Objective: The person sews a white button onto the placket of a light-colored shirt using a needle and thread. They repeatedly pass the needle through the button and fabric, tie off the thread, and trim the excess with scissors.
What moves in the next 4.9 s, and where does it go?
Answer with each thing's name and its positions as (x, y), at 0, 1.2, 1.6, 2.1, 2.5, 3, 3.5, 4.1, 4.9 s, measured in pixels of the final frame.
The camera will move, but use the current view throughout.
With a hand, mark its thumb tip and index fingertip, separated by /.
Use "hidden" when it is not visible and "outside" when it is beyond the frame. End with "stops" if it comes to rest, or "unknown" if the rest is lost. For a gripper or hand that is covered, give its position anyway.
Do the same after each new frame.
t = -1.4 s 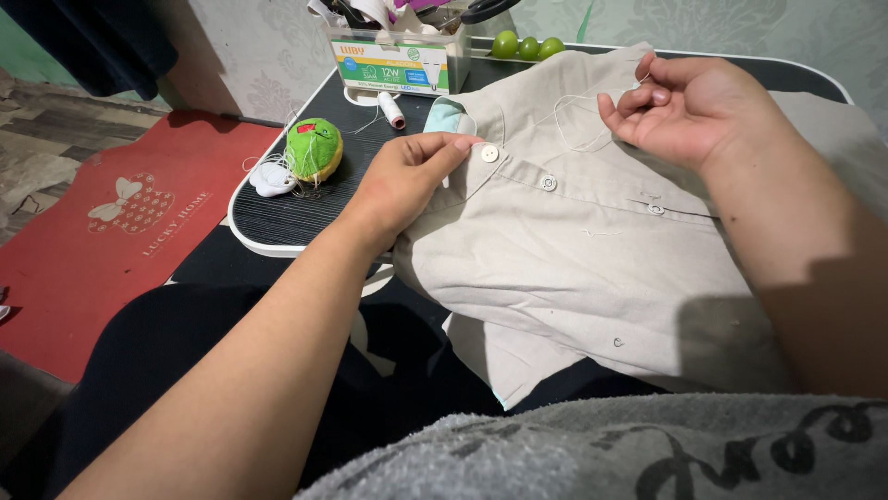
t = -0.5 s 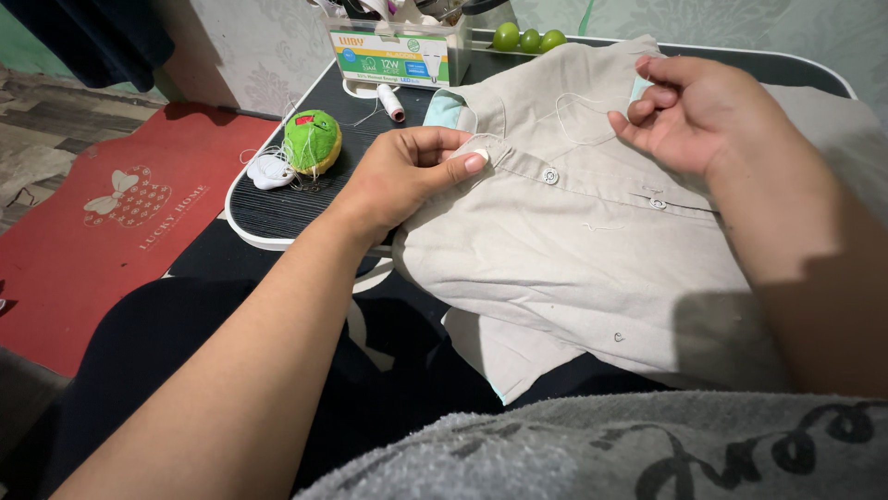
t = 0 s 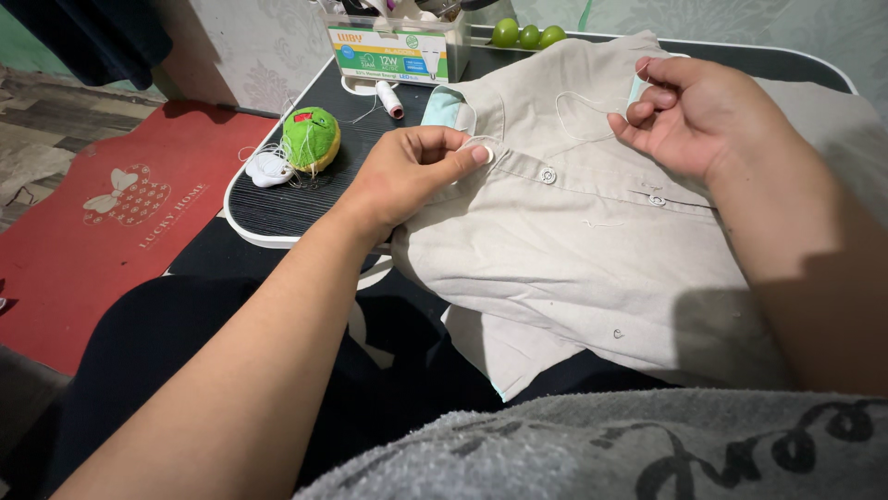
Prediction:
sewing needle with white thread: (640, 75) (524, 161) (513, 165) (511, 165) hidden hidden hidden (492, 154) hidden
left hand: (483, 155)/(479, 159) (486, 185)/(487, 175) (490, 181)/(485, 177) (488, 183)/(485, 174) (494, 173)/(476, 155) (498, 175)/(491, 155) (499, 177)/(491, 163) (491, 172)/(483, 157) (489, 179)/(460, 134)
right hand: (649, 64)/(648, 71) (537, 155)/(524, 152) (525, 163)/(515, 161) (524, 165)/(510, 162) (522, 162)/(501, 154) (525, 167)/(500, 154) (523, 169)/(498, 156) (507, 152)/(501, 133) (537, 59)/(527, 45)

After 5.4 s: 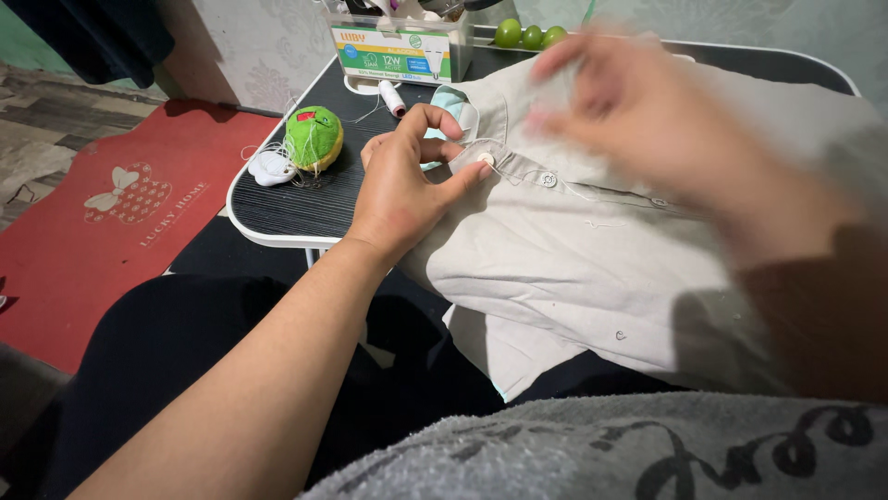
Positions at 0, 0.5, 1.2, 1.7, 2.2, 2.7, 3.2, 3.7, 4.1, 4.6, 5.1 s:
white button: (486, 160) (488, 165) (482, 167) (484, 157) (484, 157) (489, 163) (491, 165) (495, 170) (498, 173) (492, 168) (495, 174)
sewing needle with white thread: hidden (494, 169) (449, 301) (519, 154) (500, 164) (497, 163) (493, 160) (492, 162) (572, 114) hidden hidden
left hand: (489, 174)/(455, 137) (487, 180)/(457, 146) (485, 179)/(465, 146) (485, 169)/(481, 150) (486, 169)/(479, 151) (492, 181)/(479, 142) (488, 184)/(477, 131) (492, 185)/(477, 137) (494, 185)/(487, 144) (488, 181)/(476, 148) (490, 184)/(475, 168)
right hand: (528, 127)/(535, 85) (503, 181)/(509, 174) (469, 295)/(452, 296) (539, 154)/(522, 149) (506, 164)/(504, 172) (503, 176)/(507, 178) (490, 167)/(506, 155) (499, 156)/(494, 166) (578, 87)/(574, 97) (883, 58)/(861, 45) unknown

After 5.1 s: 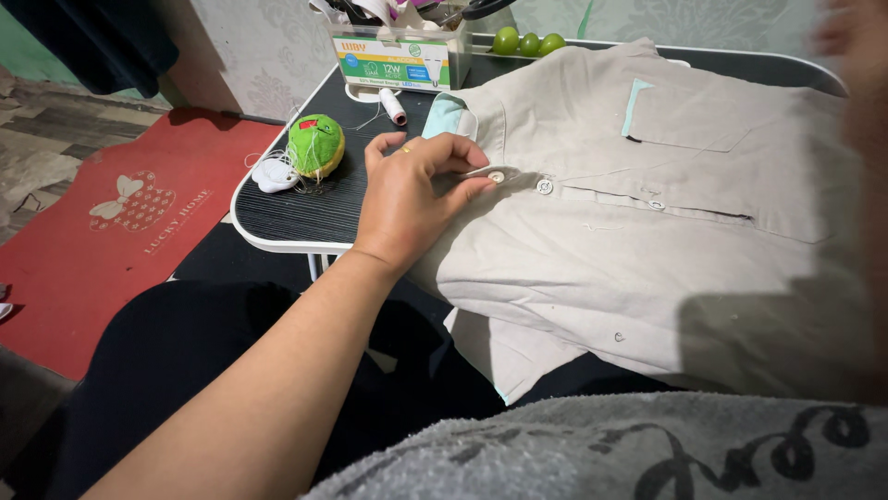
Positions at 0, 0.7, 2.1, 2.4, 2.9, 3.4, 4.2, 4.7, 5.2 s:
left hand: (490, 186)/(475, 170) (482, 193)/(481, 184) (505, 196)/(493, 169) (505, 195)/(492, 170) (504, 190)/(486, 169) (504, 189)/(486, 170) (504, 189)/(494, 163) (505, 190)/(487, 167) (504, 190)/(486, 167)

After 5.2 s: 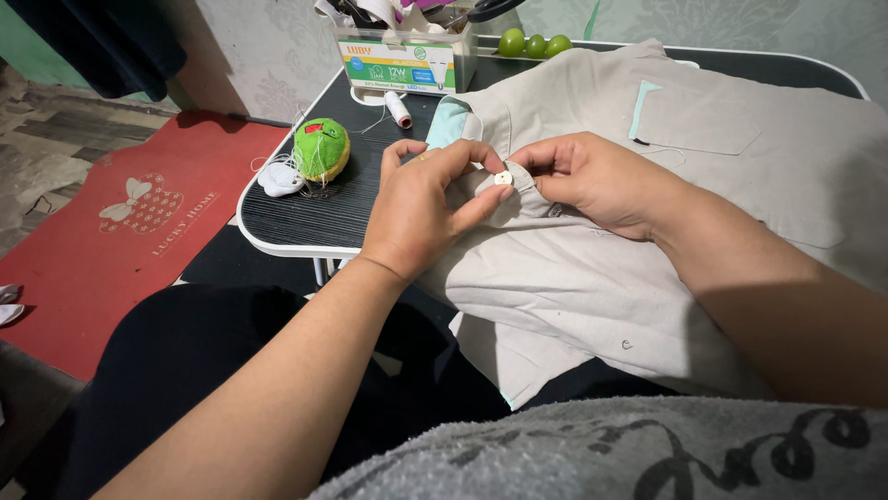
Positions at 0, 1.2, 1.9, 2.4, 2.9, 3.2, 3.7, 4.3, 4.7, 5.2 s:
white button: (504, 179) (499, 177) (499, 167) stops
sewing needle with white thread: hidden (501, 166) (506, 164) (510, 163) (510, 164) (564, 107) (616, 62) (508, 167) stops
left hand: (508, 196)/(490, 173) (506, 198)/(485, 173) (506, 188)/(478, 161) (504, 184)/(478, 169) (488, 165)/(483, 175) (482, 162)/(480, 174) (485, 171)/(478, 147) (487, 176)/(486, 165) (488, 178)/(486, 168) (493, 181)/(485, 168)
right hand: (536, 194)/(494, 178) (514, 168)/(502, 149) unknown

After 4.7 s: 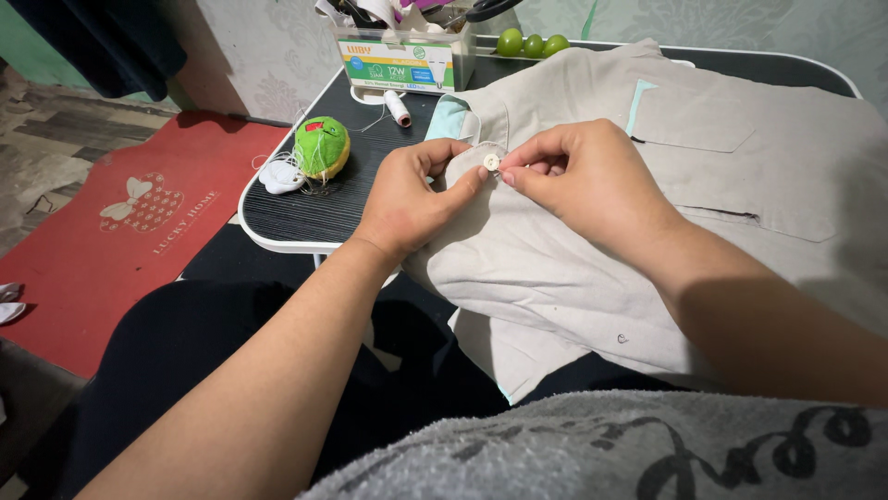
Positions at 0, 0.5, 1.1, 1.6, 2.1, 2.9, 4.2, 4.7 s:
sewing needle with white thread: (499, 169) (500, 165) (497, 175) (498, 156) (500, 168) hidden (579, 100) (517, 170)
right hand: (505, 178)/(507, 172) (506, 174)/(508, 171) (503, 178)/(505, 177) (519, 117)/(518, 119) (508, 170)/(506, 171) unknown

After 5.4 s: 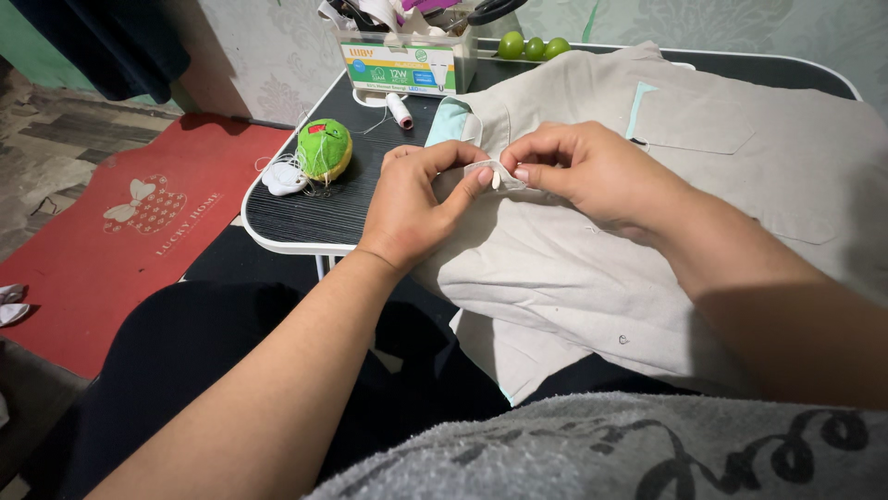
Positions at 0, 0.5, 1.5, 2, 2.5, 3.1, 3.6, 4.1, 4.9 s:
sewing needle with white thread: (506, 171) hidden hidden hidden hidden (499, 167) (536, 97) (524, 135) (509, 182)
left hand: (491, 178)/(484, 167) (501, 196)/(487, 169) (502, 192)/(485, 171) (501, 191)/(484, 172) (501, 193)/(483, 174) (505, 197)/(482, 179) (504, 195)/(483, 181) (502, 198)/(483, 184) (511, 204)/(485, 188)
right hand: (518, 175)/(501, 172) (526, 173)/(502, 164) (526, 178)/(501, 167) (525, 174)/(501, 166) (526, 180)/(499, 171) (517, 160)/(503, 157) (555, 63)/(546, 65) unknown

